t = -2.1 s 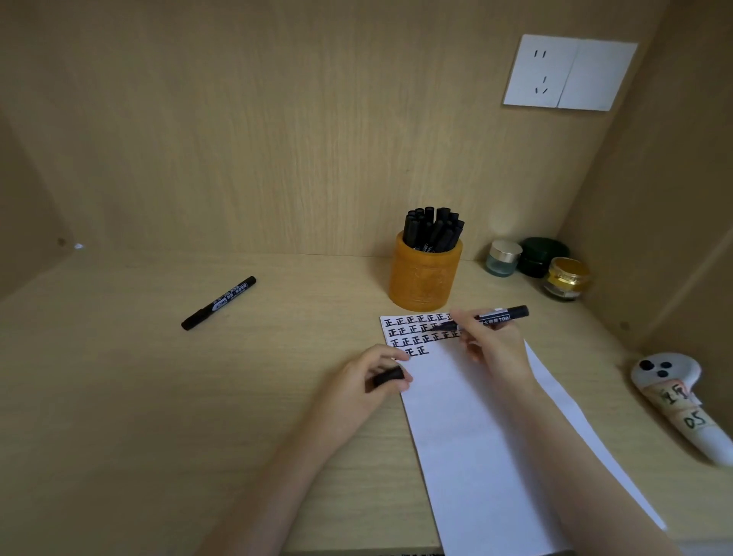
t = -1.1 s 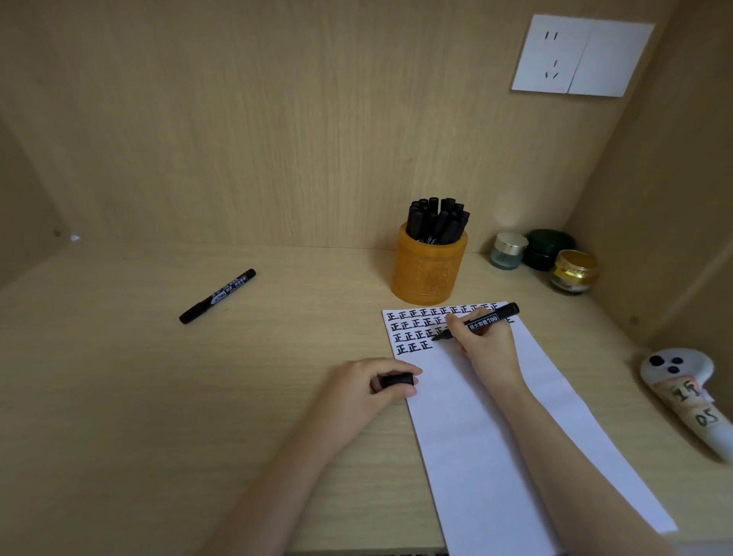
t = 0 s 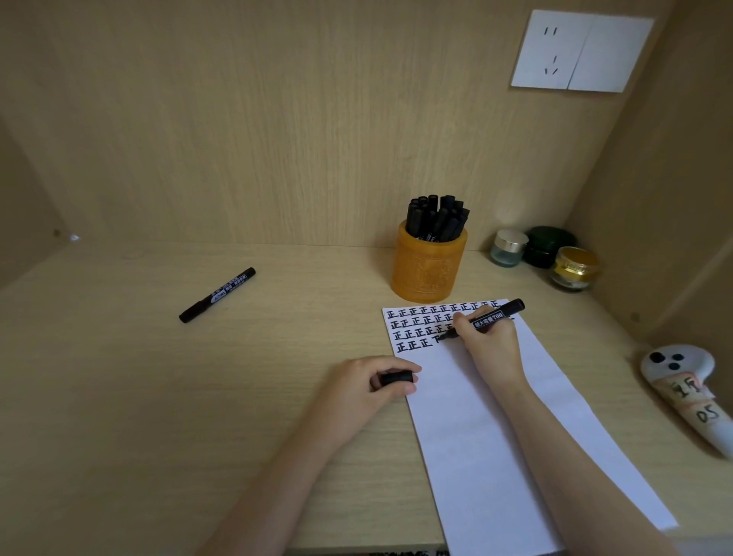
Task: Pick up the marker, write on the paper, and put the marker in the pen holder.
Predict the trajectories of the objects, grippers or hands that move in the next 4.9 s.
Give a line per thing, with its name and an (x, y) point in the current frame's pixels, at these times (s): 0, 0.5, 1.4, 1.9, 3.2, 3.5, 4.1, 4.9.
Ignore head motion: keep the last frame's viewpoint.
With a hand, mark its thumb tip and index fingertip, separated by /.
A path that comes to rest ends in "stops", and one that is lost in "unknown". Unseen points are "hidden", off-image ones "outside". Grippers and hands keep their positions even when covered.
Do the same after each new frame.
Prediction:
black marker: (481, 321) (479, 321) (481, 323) (494, 319) (421, 329) (400, 326) (419, 290) (432, 213)
black marker cap: (397, 377) (397, 377) (396, 377) (395, 374) (373, 355) (360, 336) (397, 270) (439, 187)
left hand: (417, 385)/(426, 369) (417, 385)/(426, 369) (417, 386)/(427, 369) (415, 382)/(423, 365) (393, 360)/(376, 358) (376, 339)/(372, 328) (406, 279)/(399, 249) (410, 263)/(416, 232)
right hand: (457, 315)/(462, 332) (453, 314)/(461, 333) (456, 318)/(462, 331) (466, 304)/(471, 318) (395, 321)/(421, 344) (427, 301)/(433, 328) (411, 296)/(415, 288) (434, 209)/(439, 171)

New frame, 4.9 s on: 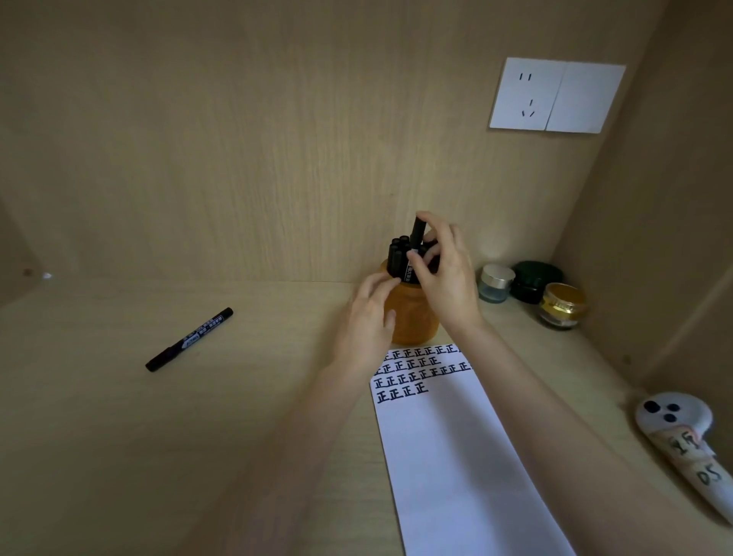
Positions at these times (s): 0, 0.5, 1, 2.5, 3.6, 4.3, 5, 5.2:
left hand: (391, 306)/(397, 273) (394, 307)/(398, 274) (424, 233)/(429, 206) (409, 252)/(409, 244) (406, 258)/(408, 241) (375, 283)/(372, 257) (189, 368)/(180, 335) (190, 361)/(181, 340)
right hand: (414, 251)/(418, 213) (409, 255)/(410, 225) (422, 254)/(420, 215) (426, 259)/(429, 235) (431, 257)/(430, 256) (433, 265)/(434, 257) (386, 353)/(378, 356) (383, 355)/(375, 358)

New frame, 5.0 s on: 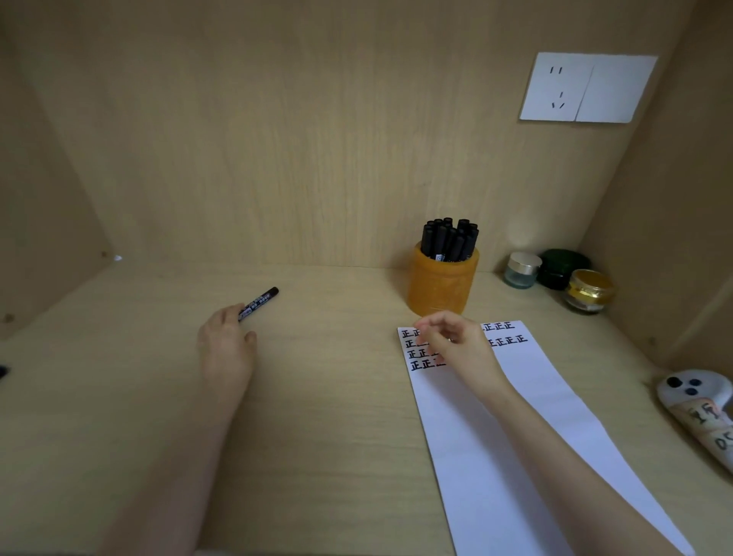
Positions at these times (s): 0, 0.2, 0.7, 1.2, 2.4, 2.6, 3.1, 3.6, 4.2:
black marker: (244, 313) (246, 318) (389, 318) (434, 339) (507, 338) stops
black marker cap: hidden hidden hidden (401, 359) (415, 391) stops
left hand: (245, 336)/(237, 308) (245, 331)/(237, 313) (365, 328)/(378, 327) (417, 349)/(426, 360) (430, 400)/(438, 383) stops
right hand: (420, 325)/(413, 327) (418, 327)/(411, 329) (417, 311)/(410, 310) (427, 321)/(423, 342) (479, 326)/(485, 344) (475, 327)/(480, 346) (479, 327)/(481, 344) (479, 333)/(484, 352) (482, 332)/(489, 349)

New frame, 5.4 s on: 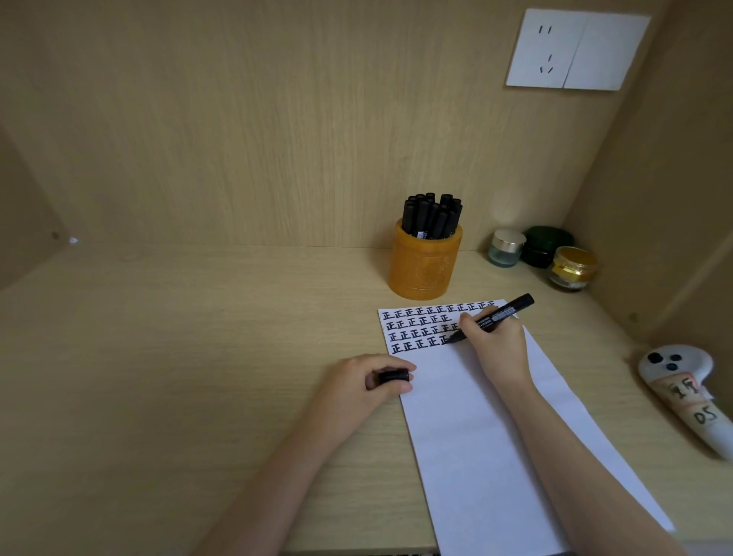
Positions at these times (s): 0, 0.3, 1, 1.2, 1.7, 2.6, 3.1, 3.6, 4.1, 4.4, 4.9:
black marker: (490, 320) (496, 320) (467, 320) (454, 326) (424, 336) (411, 301) (474, 159) (460, 147) (452, 154) (440, 181) (438, 201)
black marker cap: (393, 376) (393, 375) (385, 358) (385, 358) (383, 356) (382, 290) (489, 127) (474, 117) (460, 125) (443, 150) (439, 180)
left hand: (411, 384)/(419, 368) (412, 384)/(419, 366) (403, 369)/(391, 350) (402, 367)/(388, 352) (398, 367)/(382, 363) (405, 294)/(401, 288) (414, 220)/(418, 205) (423, 217)/(428, 193) stops
right hand: (462, 316)/(470, 334) (472, 317)/(485, 332) (444, 300)/(452, 323) (431, 309)/(448, 332) (405, 321)/(416, 342) (403, 308)/(398, 287) (473, 151)/(502, 104) (463, 137)/(480, 94) (453, 146)/(460, 103) (440, 163)/(441, 134) (445, 173)/(435, 171)

